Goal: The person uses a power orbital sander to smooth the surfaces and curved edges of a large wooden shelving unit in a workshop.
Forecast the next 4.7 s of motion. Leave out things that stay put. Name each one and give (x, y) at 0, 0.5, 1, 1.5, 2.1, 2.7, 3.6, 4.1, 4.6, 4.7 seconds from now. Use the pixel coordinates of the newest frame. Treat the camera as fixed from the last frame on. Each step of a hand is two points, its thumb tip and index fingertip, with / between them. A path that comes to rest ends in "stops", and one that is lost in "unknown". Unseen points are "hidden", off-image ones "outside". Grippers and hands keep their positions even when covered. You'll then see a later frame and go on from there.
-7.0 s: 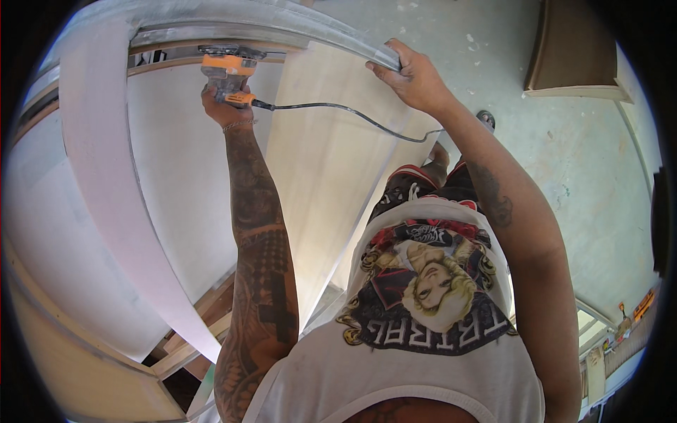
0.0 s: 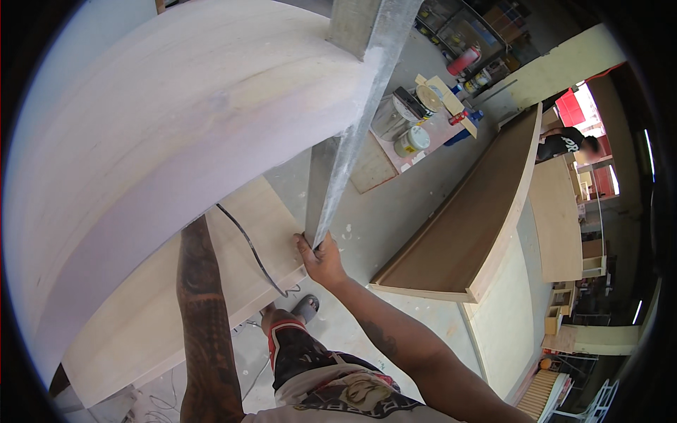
orange and gray corded power sander: hidden hidden (212, 194) hidden hidden (182, 191) (203, 181) (214, 177) (213, 170) (205, 163)
right hand: (299, 240)/(306, 234) (299, 240)/(306, 235) (300, 239)/(307, 232) (299, 239)/(306, 235) (306, 242)/(309, 236) (283, 241)/(289, 236) (299, 241)/(304, 235) (298, 240)/(305, 235) (296, 241)/(305, 236) (291, 243)/(300, 236)

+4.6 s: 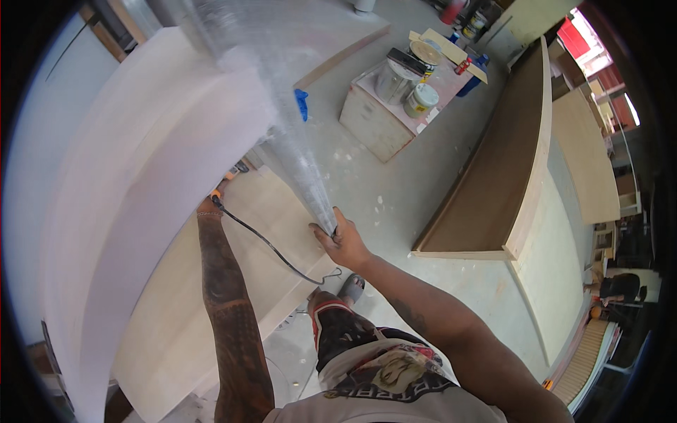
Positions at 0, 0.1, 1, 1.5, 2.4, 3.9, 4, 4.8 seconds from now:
orange and gray corded power sander: (225, 181) (216, 177) (184, 164) (175, 142) (207, 242) (204, 165) (203, 164) (213, 171)
left hand: (201, 171)/(208, 162) (193, 175)/(200, 166) (169, 161)/(179, 154) (156, 145)/(167, 136) (209, 255)/(174, 256) (232, 172)/(194, 151) (231, 171)/(192, 149) (238, 176)/(206, 155)
right hand: (316, 230)/(323, 222) (311, 232)/(318, 224) (308, 234)/(313, 224) (310, 230)/(317, 220) (243, 285)/(225, 260) (215, 184)/(230, 156) (213, 184)/(228, 155) (222, 191)/(236, 163)

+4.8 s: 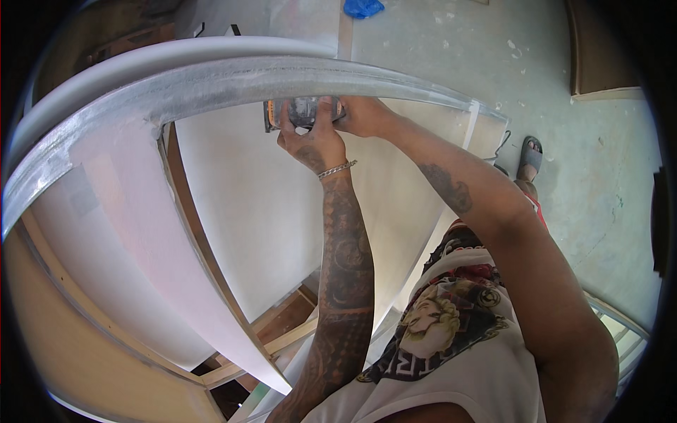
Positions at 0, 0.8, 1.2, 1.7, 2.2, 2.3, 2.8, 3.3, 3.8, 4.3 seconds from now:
orange and gray corded power sander: (301, 111) (240, 117) (234, 119) (275, 112) (301, 116) (308, 112) (278, 117) (271, 114) (266, 119) (229, 96)
left hand: (324, 99)/(286, 103) (249, 103)/(222, 114) (240, 104)/(213, 114) (292, 102)/(255, 110) (322, 96)/(286, 106) (327, 96)/(291, 106) (296, 95)/(262, 108) (289, 97)/(254, 107) (286, 96)/(252, 110) (252, 115)/(233, 124)
right hand: (326, 120)/(319, 89) (265, 133)/(255, 96) (255, 133)/(244, 97) (300, 126)/(291, 93) (327, 116)/(320, 89) (331, 115)/(324, 87) (306, 121)/(295, 90) (297, 123)/(287, 91) (298, 124)/(285, 94) (259, 122)/(244, 89)

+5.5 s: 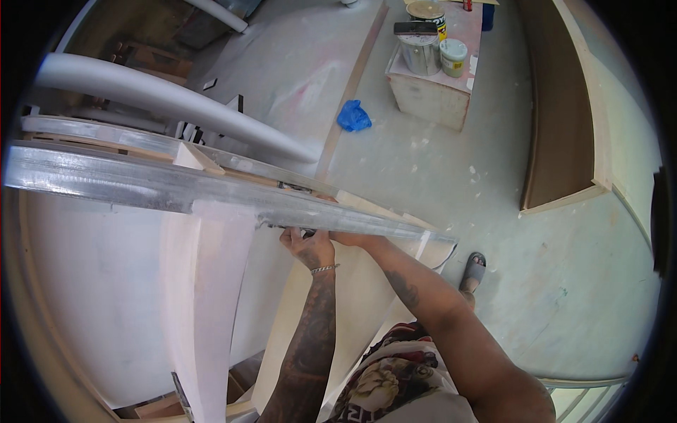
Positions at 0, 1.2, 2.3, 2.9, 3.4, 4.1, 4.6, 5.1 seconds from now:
orange and gray corded power sander: (303, 232) (304, 252) (317, 261) (307, 260) (325, 247) (340, 241) (342, 248) (351, 236)
left hand: (321, 222)/(296, 219) (311, 234)/(291, 253) (290, 275)/(307, 260) (320, 259)/(296, 261) (319, 248)/(308, 242) (407, 292)/(390, 284) (375, 256)/(352, 258) (381, 248)/(359, 241)
right hand: (316, 233)/(311, 201) (319, 253)/(311, 230) (333, 292)/(325, 278) (331, 295)/(332, 254) (326, 281)/(336, 240) (376, 212)/(359, 214) (375, 220)/(355, 236) (386, 221)/(356, 236)

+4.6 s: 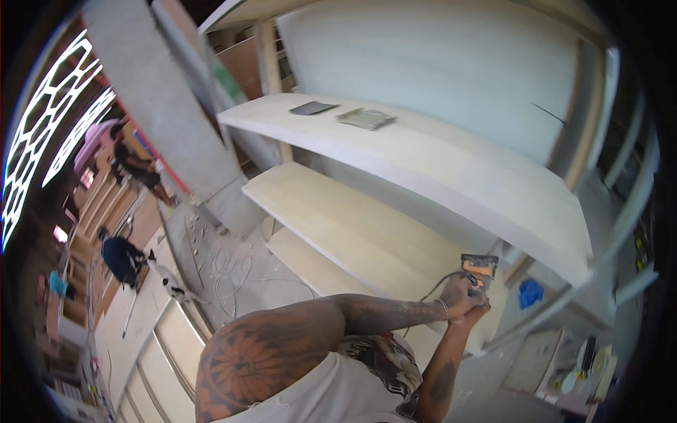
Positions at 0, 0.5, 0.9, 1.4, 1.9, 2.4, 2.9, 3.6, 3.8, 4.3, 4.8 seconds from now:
orange and gray corded power sander: (477, 275) (487, 282) (493, 290) (491, 282) (491, 279) (486, 276) (490, 281) (491, 278) (492, 270) (499, 267) (489, 274)
left hand: (481, 298)/(476, 282) (481, 302)/(486, 287) (486, 299)/(494, 286) (485, 294)/(493, 281) (487, 293)/(495, 280) (484, 290)/(489, 280) (487, 295)/(495, 281) (490, 299)/(495, 284) (493, 284)/(495, 271) (500, 287)/(503, 277) (490, 295)/(494, 283)
right hand: (486, 298)/(475, 284) (491, 306)/(485, 285) (487, 305)/(487, 286) (490, 300)/(488, 283) (490, 297)/(488, 281) (489, 285)/(489, 280) (490, 291)/(489, 282) (489, 291)/(487, 282) (493, 278)/(491, 270) (500, 282)/(497, 274) (489, 290)/(486, 281)

